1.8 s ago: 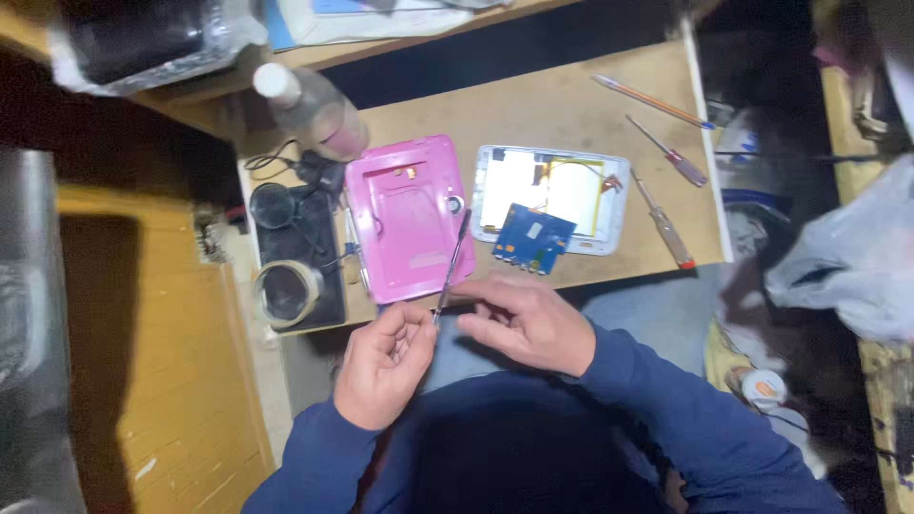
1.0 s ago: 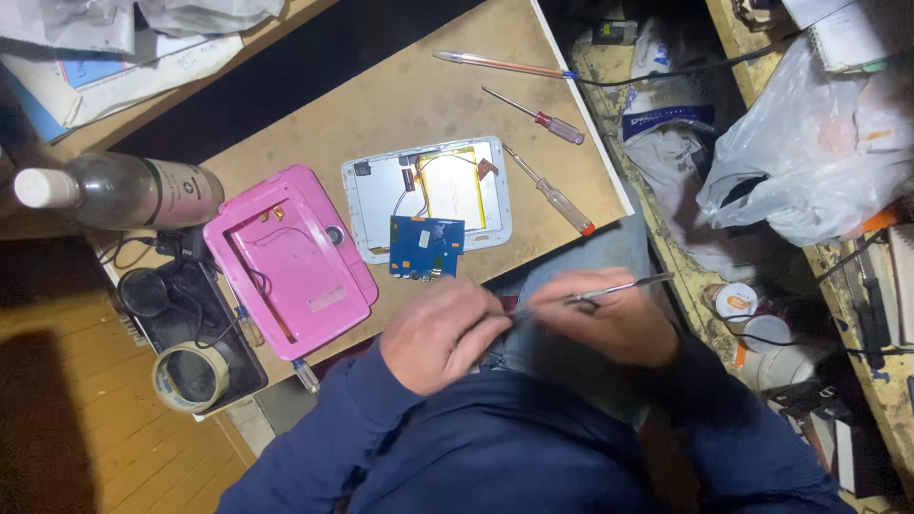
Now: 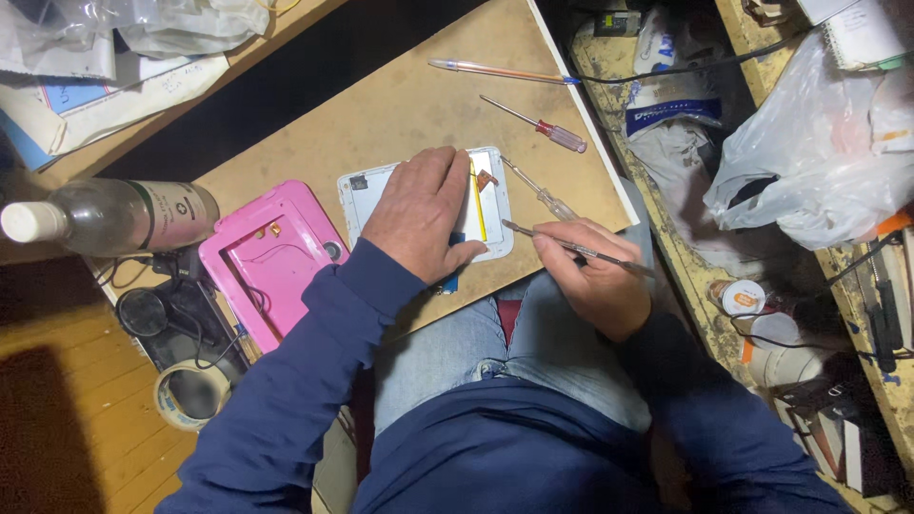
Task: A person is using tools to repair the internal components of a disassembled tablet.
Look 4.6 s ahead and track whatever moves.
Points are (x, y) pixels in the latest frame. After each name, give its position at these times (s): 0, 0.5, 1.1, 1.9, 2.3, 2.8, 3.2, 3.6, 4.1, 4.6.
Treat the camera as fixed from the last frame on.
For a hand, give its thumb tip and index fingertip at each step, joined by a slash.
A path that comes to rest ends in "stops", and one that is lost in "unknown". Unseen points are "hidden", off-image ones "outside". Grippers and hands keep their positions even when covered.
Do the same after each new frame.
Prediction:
metal pry tool: (578, 248) (562, 251) (587, 221) (586, 219) (586, 215) (585, 217) (585, 219) (582, 226) (581, 230) (582, 237)
left hand: (484, 248)/(465, 156) (481, 246)/(465, 157) (484, 242)/(465, 158) (485, 238)/(471, 158) (482, 242)/(477, 162) (476, 248)/(506, 206) (477, 245)/(493, 223) (479, 246)/(490, 226) (476, 250)/(492, 218) (476, 247)/(494, 220)
right hand: (536, 234)/(531, 230) (523, 232)/(516, 236) (547, 219)/(538, 227) (546, 216)/(539, 229) (547, 212)/(538, 228) (541, 216)/(533, 221) (546, 216)/(536, 226) (541, 224)/(532, 233) stops

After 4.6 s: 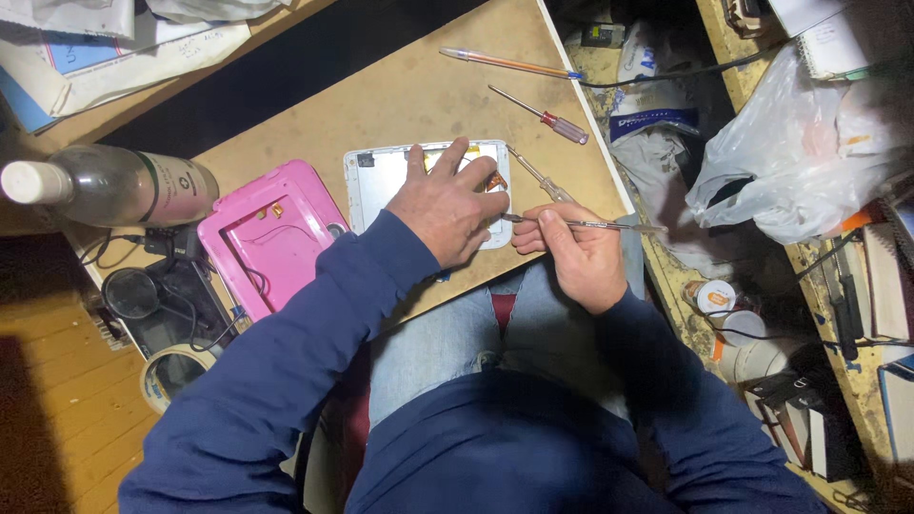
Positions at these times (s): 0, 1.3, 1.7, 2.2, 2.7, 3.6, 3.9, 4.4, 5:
metal pry tool: (583, 224) (583, 224) (580, 229) (584, 241) (584, 242) (589, 251) (584, 248) (571, 236) (587, 230)
left hand: (481, 233)/(498, 207) (481, 234)/(497, 209) (479, 234)/(493, 212) (484, 233)/(498, 209) (487, 237)/(482, 203) (485, 238)/(486, 196) (487, 236)/(486, 193) (489, 238)/(485, 191) (492, 237)/(489, 185)
right hand: (546, 213)/(527, 216) (545, 219)/(529, 221) (548, 221)/(530, 224) (550, 227)/(532, 225) (545, 229)/(532, 228) (551, 232)/(535, 231) (549, 230)/(532, 232) (529, 229)/(520, 232) (545, 225)/(531, 235)

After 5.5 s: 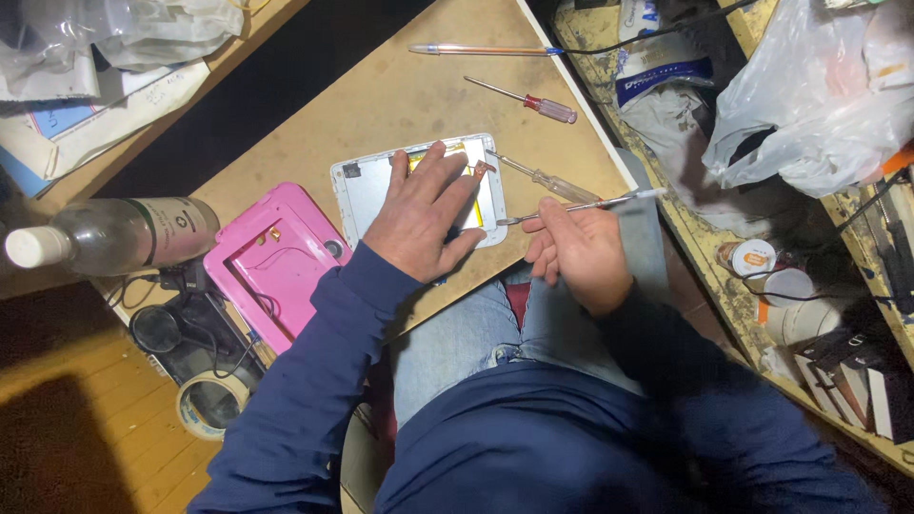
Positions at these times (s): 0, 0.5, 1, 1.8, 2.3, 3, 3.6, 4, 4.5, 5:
clear screwdriver with orange-red cap: (551, 183) (551, 183) (558, 187) (429, 259) (444, 268) (444, 277) (449, 289) (442, 286) (427, 261) (432, 277)
left hand: (485, 235)/(477, 181) (484, 235)/(475, 182) (535, 205)/(539, 183) (445, 259)/(437, 248) (466, 265)/(463, 259) (476, 263)/(479, 253) (475, 267)/(477, 265) (464, 262)/(468, 266) (457, 239)/(463, 244) (458, 257)/(464, 259)

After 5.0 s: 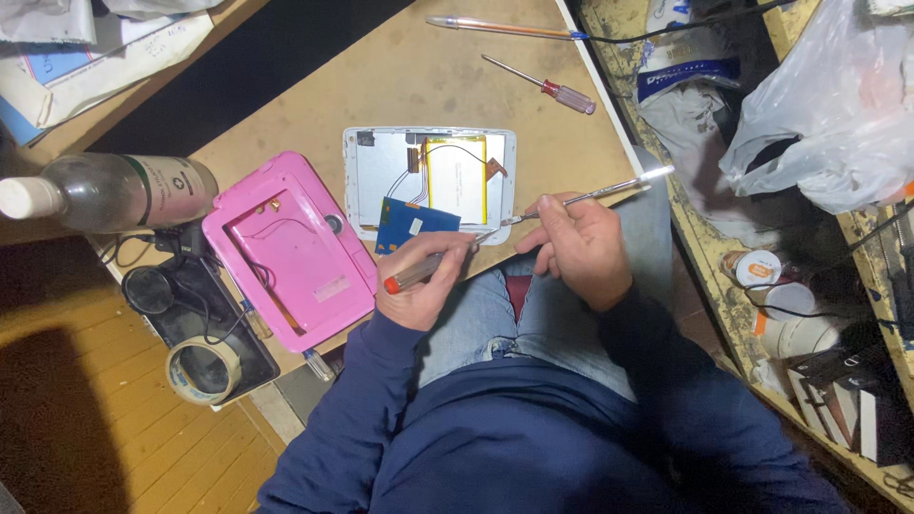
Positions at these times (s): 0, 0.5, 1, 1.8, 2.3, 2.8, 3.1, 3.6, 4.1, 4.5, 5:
clear screwdriver with orange-red cap: (434, 261) (443, 277) (450, 285) (442, 294) (479, 284) stops
left hand: (463, 243)/(468, 246) (471, 262)/(475, 260) (477, 266)/(481, 267) (472, 281)/(475, 271) (490, 262)/(489, 247) stops
right hand: (544, 199)/(528, 215) (545, 202)/(528, 215) (546, 200)/(529, 215) (543, 202)/(527, 217) (542, 200)/(524, 214) (539, 204)/(523, 216) (539, 203)/(523, 215) (544, 213)/(532, 229) (543, 205)/(523, 235) (532, 210)/(532, 238) (530, 213)/(528, 205)

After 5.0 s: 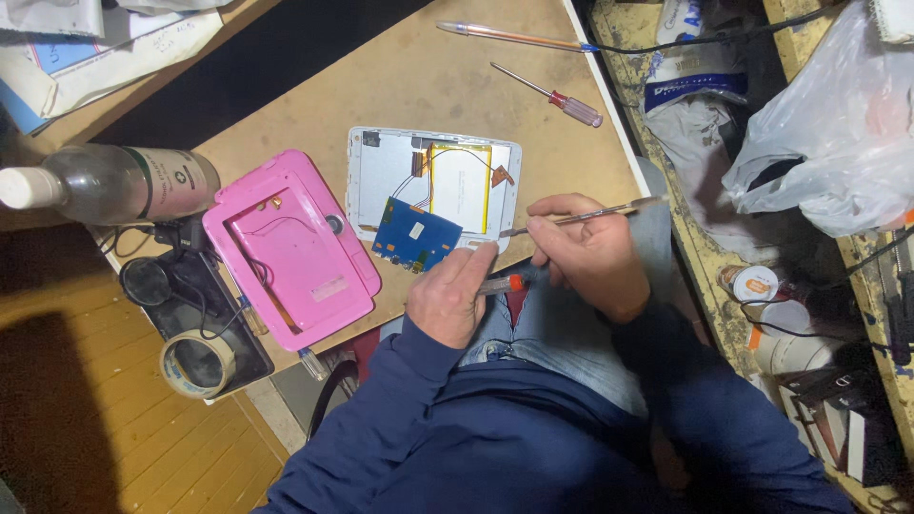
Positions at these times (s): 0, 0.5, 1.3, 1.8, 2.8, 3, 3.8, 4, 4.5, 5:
metal pry tool: (583, 217) (576, 245) (526, 242) (526, 243) (527, 239) (522, 242) (531, 251) (529, 253) (504, 253) (514, 240)
clear screwdriver with orange-red cap: (484, 288) (485, 289) (487, 293) (484, 294) (484, 292) (482, 294) (377, 222) (365, 200) (371, 205) (411, 191)
blue circuit board: (417, 234) (417, 234) (417, 234) (417, 234) (417, 234) (417, 234) (401, 204) (381, 174) (350, 154) (349, 159)
left hand: (485, 268)/(493, 250) (485, 271)/(495, 249) (482, 271)/(493, 250) (484, 271)/(493, 249) (485, 268)/(492, 247) (485, 272)/(491, 246) (412, 252)/(358, 162) (383, 227)/(357, 148) (392, 230)/(384, 172) (426, 239)/(421, 148)
right hand: (533, 223)/(531, 215) (558, 241)/(527, 239) (535, 244)/(544, 251) (531, 248)/(534, 251) (538, 237)/(527, 239) (533, 237)/(527, 248) (540, 254)/(531, 248) (541, 258)/(532, 249) (523, 268)/(517, 255) (535, 250)/(532, 242)

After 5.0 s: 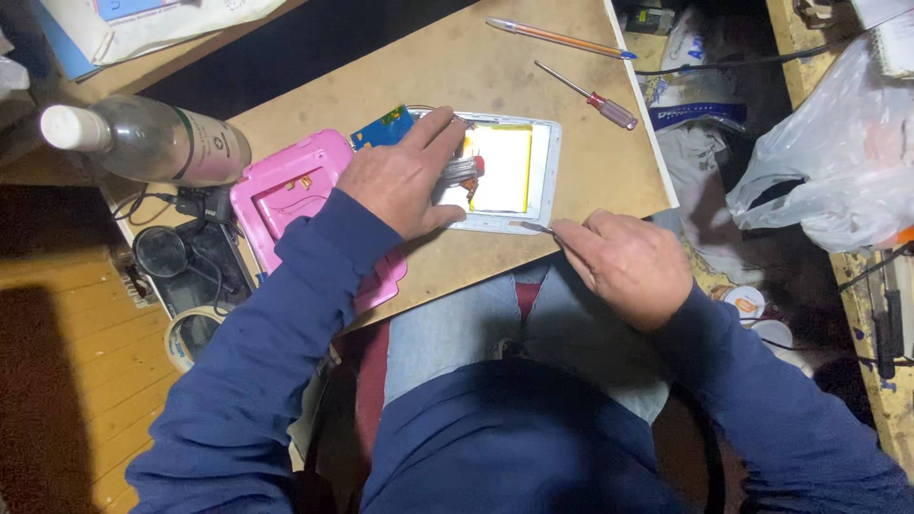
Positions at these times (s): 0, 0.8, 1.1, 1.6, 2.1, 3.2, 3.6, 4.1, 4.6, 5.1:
metal pry tool: (543, 230) (523, 219) (567, 213) (569, 221) (544, 226) (505, 212) stops
clear screwdriver with orange-red cap: (448, 173) (451, 177) (469, 180) (505, 173) (487, 170) (471, 169) stops
left hand: (459, 221)/(463, 130) (460, 213)/(464, 138) (477, 215)/(480, 136) (504, 221)/(518, 129) (482, 216)/(494, 126) (465, 212)/(486, 132) (467, 208)/(484, 133) (465, 212)/(480, 127) stops
right hand: (564, 239)/(560, 232) (542, 228)/(538, 218) (587, 224)/(588, 216) (585, 233)/(584, 227) (562, 242)/(559, 228) (540, 228)/(516, 210) (545, 223)/(526, 212) (536, 212)/(525, 208) (543, 225)/(534, 223) (532, 204)/(530, 210)

